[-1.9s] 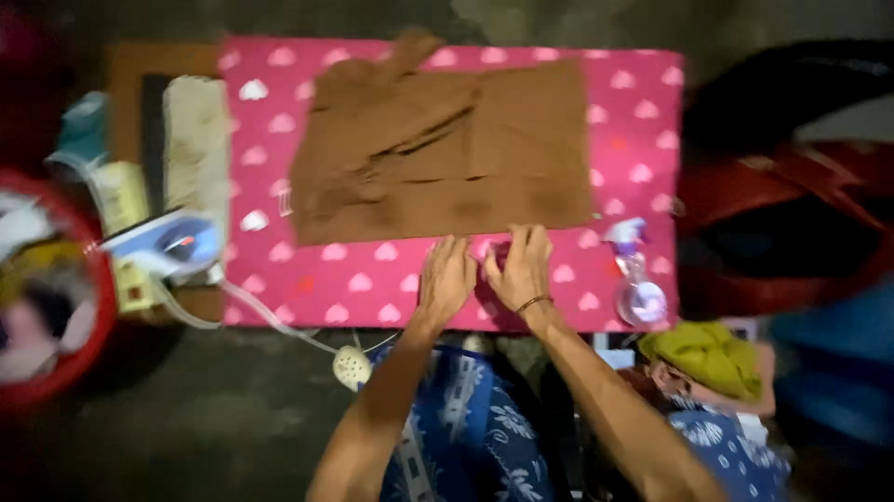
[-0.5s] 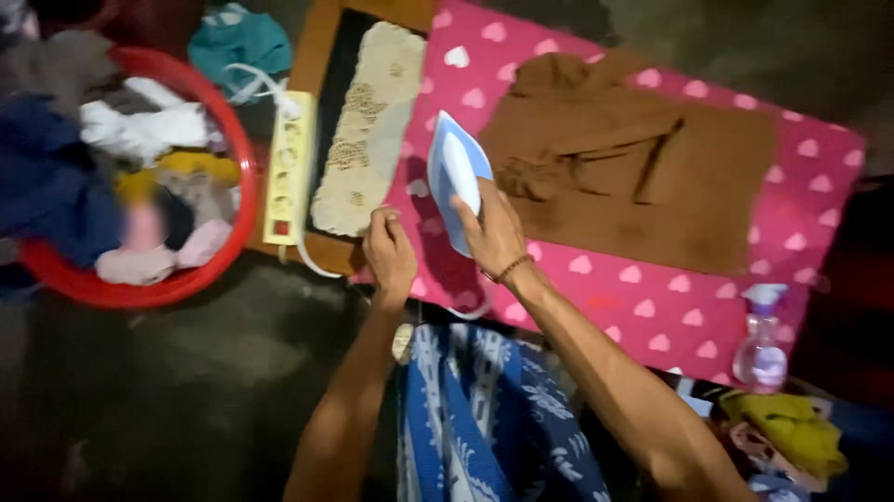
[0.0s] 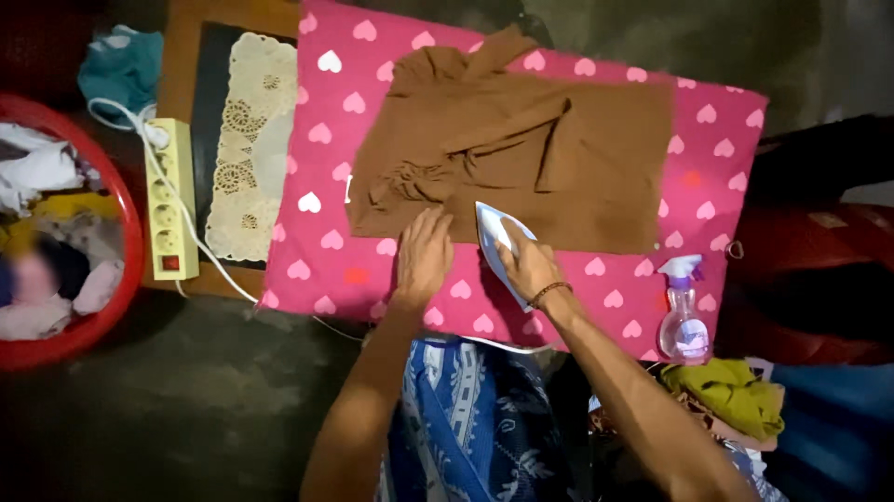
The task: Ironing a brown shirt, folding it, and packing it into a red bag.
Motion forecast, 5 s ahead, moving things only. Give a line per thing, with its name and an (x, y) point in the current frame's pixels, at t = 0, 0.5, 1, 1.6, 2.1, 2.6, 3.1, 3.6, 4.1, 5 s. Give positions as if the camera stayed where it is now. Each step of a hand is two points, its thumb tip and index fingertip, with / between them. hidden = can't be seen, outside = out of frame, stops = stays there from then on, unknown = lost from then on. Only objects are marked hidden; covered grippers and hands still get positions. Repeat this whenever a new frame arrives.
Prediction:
blue and white iron: (507, 251) (532, 239) (568, 230) (624, 230) (658, 235) (671, 226) (645, 233) (620, 251) (597, 246) (669, 223)
left hand: (448, 237)/(447, 214) (460, 261)/(463, 220) (503, 259)/(500, 218) (535, 258)/(551, 220) (574, 261)/(593, 223) (580, 263)/(599, 224) (565, 266)/(573, 220) (556, 259)/(555, 209) (551, 249)/(543, 206) (580, 259)/(594, 219)
right hand: (500, 246)/(507, 219) (528, 232)/(536, 207) (565, 220)/(580, 198) (622, 220)/(638, 202) (653, 224)/(672, 214) (666, 214)/(679, 208) (644, 225)/(657, 210) (616, 241)/(626, 223) (593, 237)/(606, 217) (665, 212)/(681, 202)

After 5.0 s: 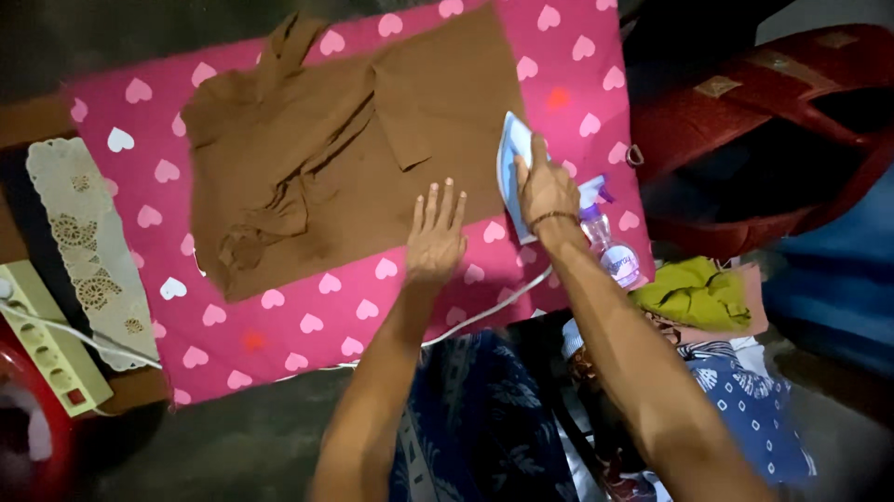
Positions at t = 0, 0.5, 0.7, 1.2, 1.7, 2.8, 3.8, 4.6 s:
blue and white iron: (520, 173) (498, 197) (514, 172) (430, 228) (386, 268) (384, 248) (449, 202) (520, 199)
left hand: (466, 238)/(460, 192) (462, 240)/(455, 194) (458, 236)/(444, 192) (372, 251)/(350, 215) (336, 261)/(312, 223) (328, 271)/(315, 229) (419, 257)/(408, 214) (446, 244)/(434, 202)
right hand: (517, 160)/(535, 140) (497, 186)/(513, 166) (510, 155)/(528, 131) (423, 224)/(432, 192) (376, 261)/(385, 228) (373, 241)/(389, 212) (441, 188)/(454, 166) (520, 187)/(539, 161)

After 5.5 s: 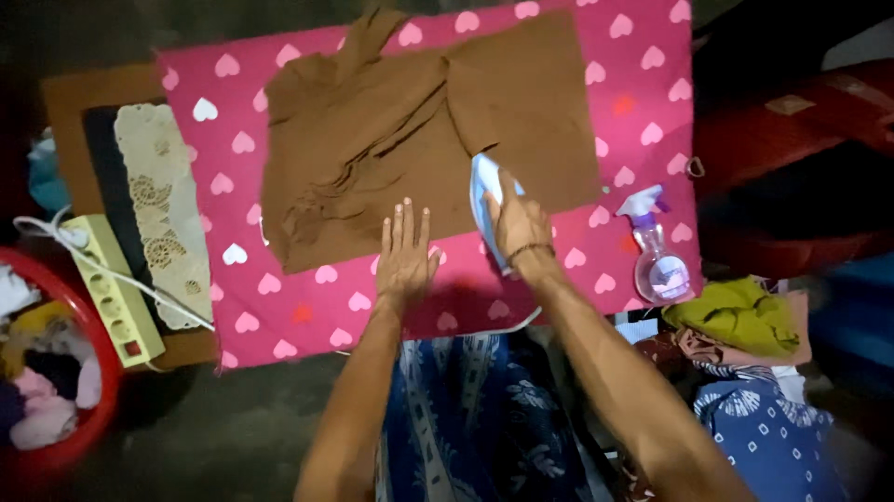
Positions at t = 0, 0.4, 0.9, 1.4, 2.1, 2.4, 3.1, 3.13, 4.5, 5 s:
blue and white iron: (492, 209) (440, 242) (417, 225) (354, 238) (357, 255) (345, 257) (346, 258) (349, 256) (388, 246) (464, 223)
left hand: (439, 249)/(423, 209) (394, 263)/(368, 223) (327, 270)/(301, 233) (311, 261)/(286, 250) (309, 265)/(302, 262) (308, 263)/(306, 258) (310, 262)/(306, 258) (310, 262)/(306, 258) (333, 264)/(318, 248) (392, 271)/(382, 229)
right hand: (487, 196)/(501, 171) (434, 234)/(444, 205) (398, 236)/(399, 206) (334, 256)/(331, 229) (340, 265)/(336, 238) (325, 273)/(320, 245) (325, 280)/(323, 251) (330, 274)/(328, 246) (371, 260)/(366, 229) (456, 213)/(471, 187)

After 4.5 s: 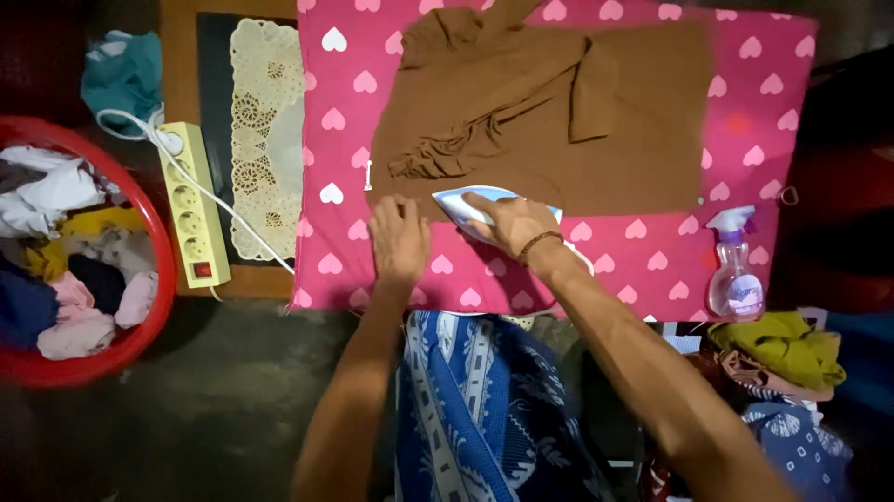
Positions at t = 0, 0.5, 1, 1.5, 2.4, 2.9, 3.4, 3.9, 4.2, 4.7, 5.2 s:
blue and white iron: (489, 213) (565, 206) (553, 211) (631, 198) (661, 199) (465, 200) (238, 203) (240, 202) (249, 201) stops
left hand: (425, 221)/(414, 203) (475, 240)/(476, 197) (508, 236)/(507, 195) (542, 233)/(548, 190) (561, 229)/(568, 187) (409, 235)/(397, 214) (235, 263)/(223, 246) (242, 273)/(226, 244) (261, 287)/(261, 281) (349, 273)/(346, 274) (467, 182)/(464, 178)
right hand: (471, 224)/(468, 193) (561, 194)/(576, 173) (547, 203)/(560, 175) (627, 189)/(643, 166) (652, 193)/(677, 189) (461, 212)/(482, 194) (262, 227)/(284, 207) (249, 227)/(269, 210) (258, 233)/(276, 217) (300, 244)/(320, 210) (545, 133)/(554, 149)

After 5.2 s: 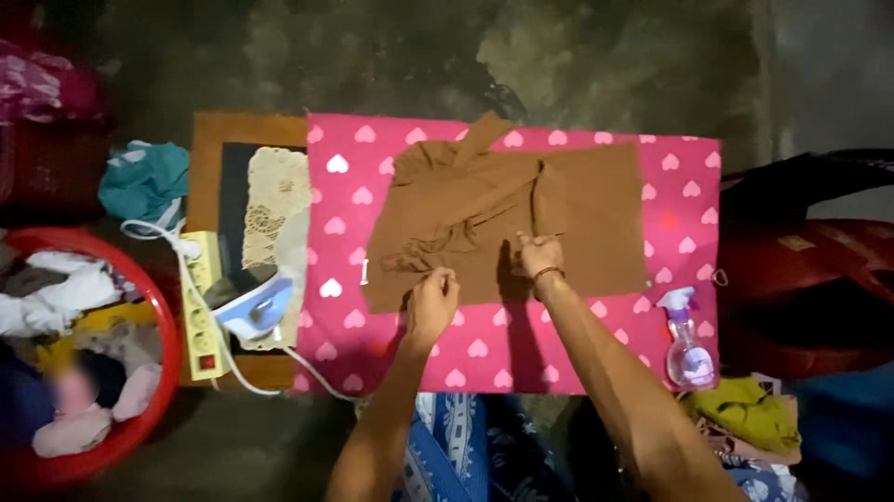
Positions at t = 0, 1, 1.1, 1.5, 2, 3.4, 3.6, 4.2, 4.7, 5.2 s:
brown shirt: (510, 223) (504, 228) (506, 228) (508, 225) (518, 225) (517, 232) (514, 230) (506, 243) (510, 259) (508, 256)
left hand: (453, 278)/(451, 274) (422, 260)/(430, 260) (423, 257)/(436, 259) (433, 251)/(438, 256) (425, 283)/(434, 288) (476, 212)/(464, 215) (472, 191)/(463, 182) (465, 178)/(445, 179) (472, 236)/(459, 225) (461, 256)/(448, 242)
right hand: (519, 233)/(528, 246) (640, 256)/(639, 260) (641, 255)/(647, 266) (610, 249)/(601, 260) (641, 255)/(642, 272) (572, 213)/(580, 201) (561, 196)/(565, 177) (571, 176)/(583, 170) (610, 235)/(600, 219) (608, 258)/(615, 238)

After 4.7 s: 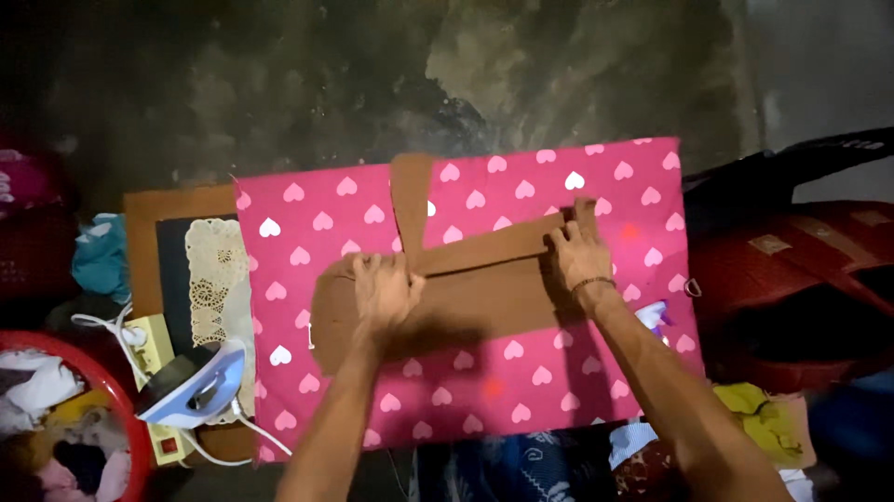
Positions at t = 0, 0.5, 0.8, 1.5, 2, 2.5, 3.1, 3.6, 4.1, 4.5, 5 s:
left hand: (412, 273)/(400, 262) (406, 295)/(393, 280) (412, 266)/(392, 257) (430, 259)/(429, 253) (448, 323)/(452, 311) (417, 321)/(408, 286) (431, 324)/(428, 294) (433, 325)/(422, 297) (463, 324)/(458, 296) (432, 321)/(454, 291) (449, 328)/(448, 296)
right hand: (569, 246)/(556, 229) (569, 271)/(575, 247) (520, 257)/(536, 238) (442, 200)/(450, 213) (502, 228)/(497, 227) (578, 254)/(573, 256) (513, 261)/(538, 273) (568, 268)/(567, 264) (516, 260)/(560, 239) (583, 257)/(591, 256) (584, 269)/(613, 264)

